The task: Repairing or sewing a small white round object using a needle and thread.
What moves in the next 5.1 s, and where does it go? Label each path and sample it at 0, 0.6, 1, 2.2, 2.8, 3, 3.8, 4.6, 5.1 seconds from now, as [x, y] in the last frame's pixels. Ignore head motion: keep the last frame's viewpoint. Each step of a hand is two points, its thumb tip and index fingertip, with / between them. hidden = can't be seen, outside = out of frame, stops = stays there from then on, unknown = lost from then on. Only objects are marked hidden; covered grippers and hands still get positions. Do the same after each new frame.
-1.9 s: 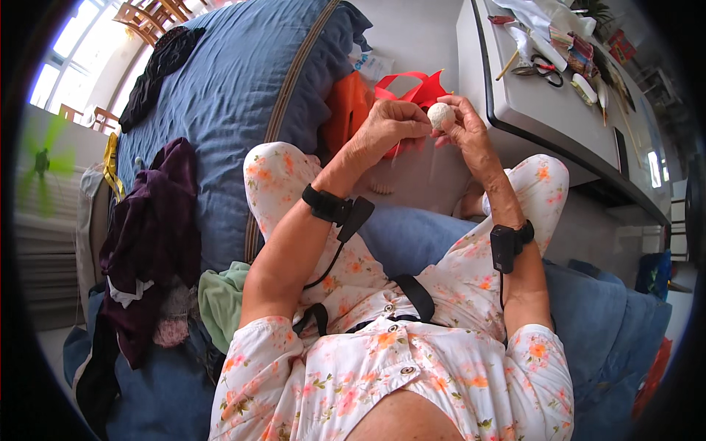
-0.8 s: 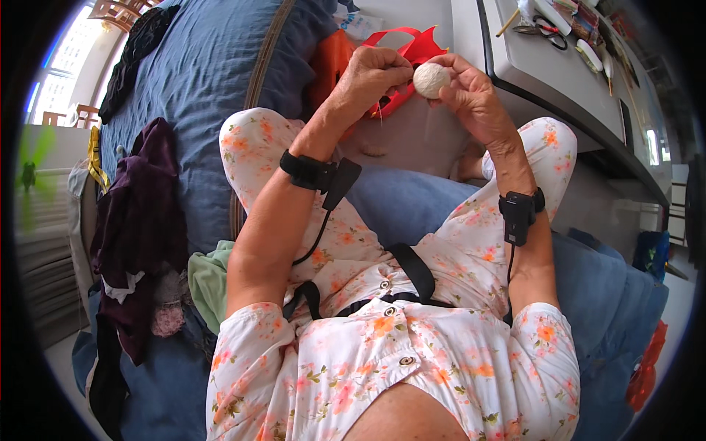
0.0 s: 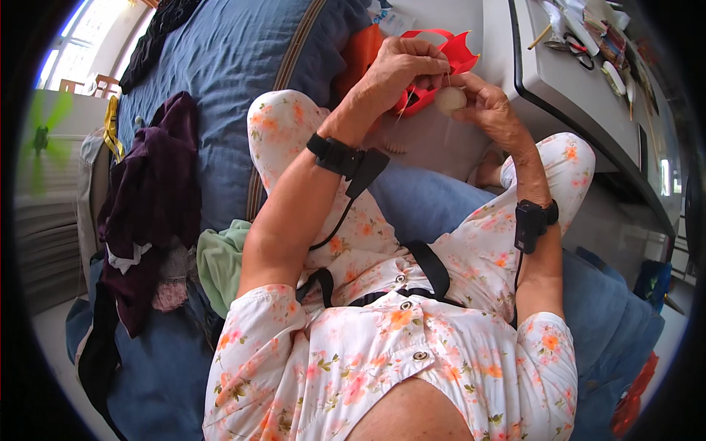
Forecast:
ball of white thread: [450, 100] [480, 67] [461, 81] [457, 80] [475, 64] [475, 67] [475, 70] [501, 57] [442, 104]
left hand: [444, 64]/[447, 68] [456, 89]/[456, 92] [449, 68]/[451, 74] [442, 63]/[445, 68] [453, 90]/[454, 90] [459, 87]/[462, 90] [445, 64]/[447, 67] [456, 84]/[460, 91] [421, 54]/[420, 59]
right hand: [450, 110]/[443, 76] [489, 71]/[476, 52] [452, 98]/[451, 63] [452, 96]/[449, 62] [489, 65]/[473, 51] [474, 67]/[473, 51] [486, 74]/[473, 53] [493, 65]/[506, 44] [444, 122]/[434, 91]

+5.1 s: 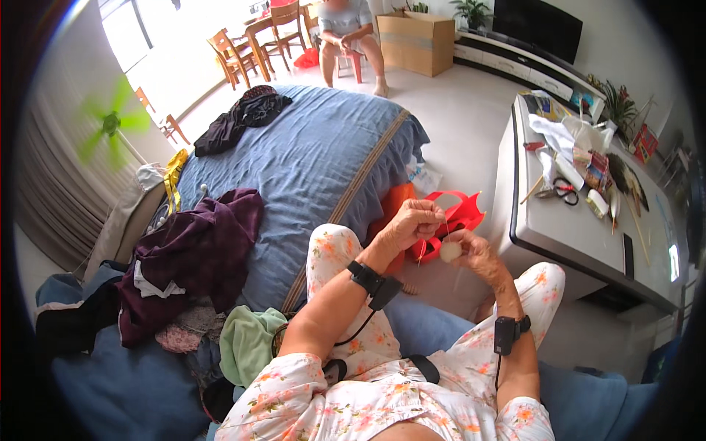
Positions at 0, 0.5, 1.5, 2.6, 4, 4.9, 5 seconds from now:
ball of white thread: [450, 251] [479, 212] [475, 222] [447, 249] [451, 247] [454, 238] [457, 234]
left hand: [440, 214]/[439, 218] [451, 235]/[452, 238] [450, 248]/[451, 251] [439, 228]/[440, 231] stops
right hand: [450, 265]/[446, 241] [479, 223]/[478, 201] [465, 223]/[472, 205] [448, 259]/[444, 231] [447, 256]/[443, 232] [457, 246]/[449, 228] [461, 241]/[452, 224]

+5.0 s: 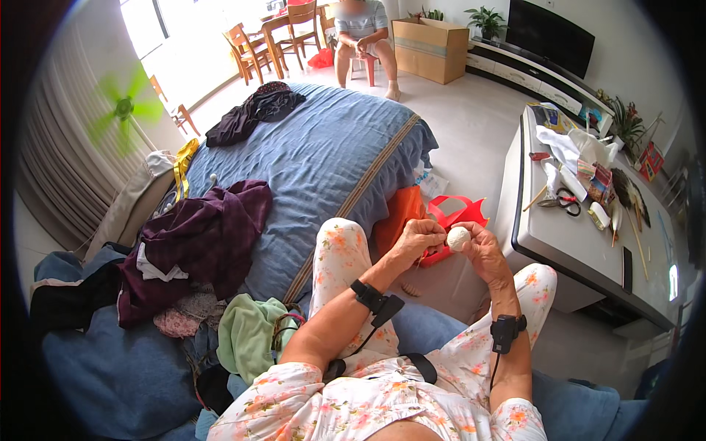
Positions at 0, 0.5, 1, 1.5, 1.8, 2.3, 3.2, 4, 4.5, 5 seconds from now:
ball of white thread: [459, 238] [481, 222] [467, 231] [452, 248] [477, 225] [479, 224] [452, 245] [462, 233] [451, 244] [464, 230]
left hand: [444, 235]/[446, 237] [450, 247]/[451, 249] [446, 241]/[447, 245] [441, 233]/[443, 235] [444, 233]/[449, 237] [448, 246]/[452, 249] [441, 233]/[444, 234] [448, 239]/[449, 242] [440, 230]/[441, 232] [454, 250]/[454, 251]
right hand: [463, 245]/[455, 229] [488, 223]/[480, 214] [461, 239]/[466, 218] [454, 259]/[450, 237] [486, 231]/[473, 215] [476, 226]/[480, 215] [453, 253]/[451, 233] [456, 240]/[459, 219] [456, 248]/[452, 229] [467, 228]/[465, 217]

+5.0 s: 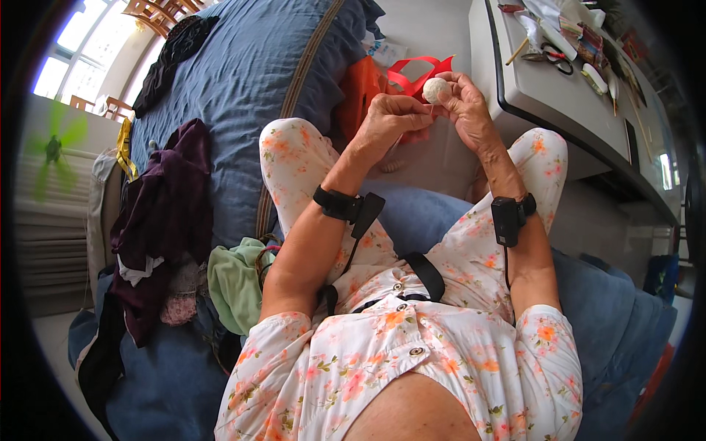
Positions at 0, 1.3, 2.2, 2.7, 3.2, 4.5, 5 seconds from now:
ball of white thread: [437, 92] [440, 88] [437, 87] [427, 107] [429, 101] [443, 80] [431, 109]
left hand: [429, 118]/[430, 119] [429, 118]/[431, 120] [419, 109]/[421, 111] [408, 98]/[413, 100] [408, 99]/[412, 102] [425, 113]/[426, 115] [407, 97]/[412, 100]
right hand: [439, 89]/[434, 77] [440, 88]/[439, 73] [452, 86]/[435, 75] [422, 121]/[417, 91] [440, 108]/[426, 86] [457, 81]/[441, 70] [430, 118]/[422, 93]

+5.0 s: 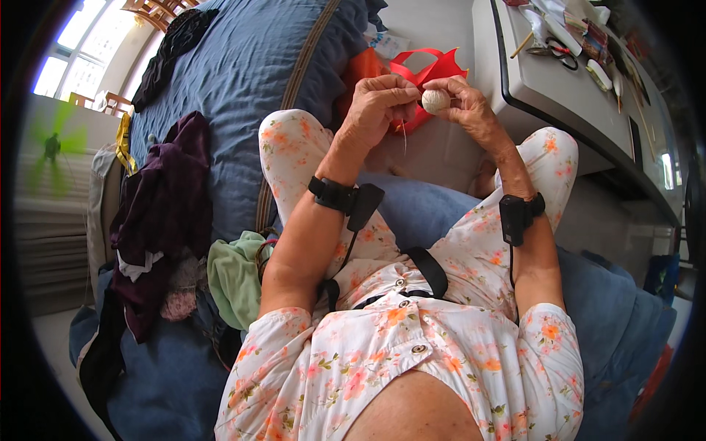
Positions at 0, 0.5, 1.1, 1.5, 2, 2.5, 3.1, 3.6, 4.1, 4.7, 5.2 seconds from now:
ball of white thread: [436, 101] [446, 84] [435, 103] [437, 98] [444, 85] [431, 106] [440, 82] [430, 105] [440, 83] [428, 107] [440, 86]
left hand: [411, 89]/[416, 92] [419, 98]/[422, 101] [414, 91]/[419, 94] [413, 92]/[416, 96] [433, 110]/[435, 114] [412, 89]/[415, 93] [428, 105]/[429, 109] [410, 88]/[413, 91] [434, 108]/[435, 112] [416, 91]/[418, 93] [421, 97]/[421, 100]
right hand: [434, 111]/[427, 85] [461, 89]/[442, 66] [428, 120]/[421, 87] [449, 106]/[433, 80] [440, 92]/[441, 73] [438, 114]/[426, 89] [439, 89]/[437, 69] [439, 109]/[424, 86] [444, 80]/[438, 68] [427, 119]/[419, 92] [453, 86]/[434, 72]

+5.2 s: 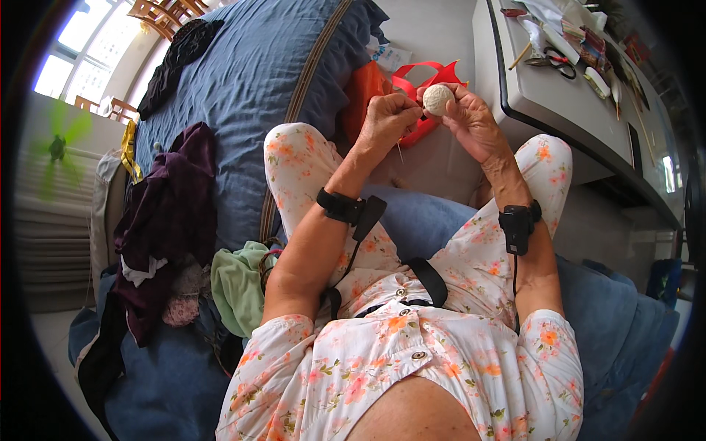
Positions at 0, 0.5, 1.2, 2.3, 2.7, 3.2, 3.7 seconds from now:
ball of white thread: [439, 99] [443, 95] [435, 106] [427, 118] [441, 96] [443, 95] [430, 111]
left hand: [421, 110]/[421, 113] [427, 115]/[428, 117] [414, 99]/[416, 103] [414, 103]/[414, 106] [421, 113]/[421, 114] [432, 122]/[433, 125] [415, 107]/[419, 107]
right hand: [451, 100]/[434, 86] [439, 105]/[441, 83] [447, 113]/[433, 92] [437, 114]/[422, 101] [459, 93]/[435, 88] [444, 97]/[444, 82] [431, 122]/[422, 95]

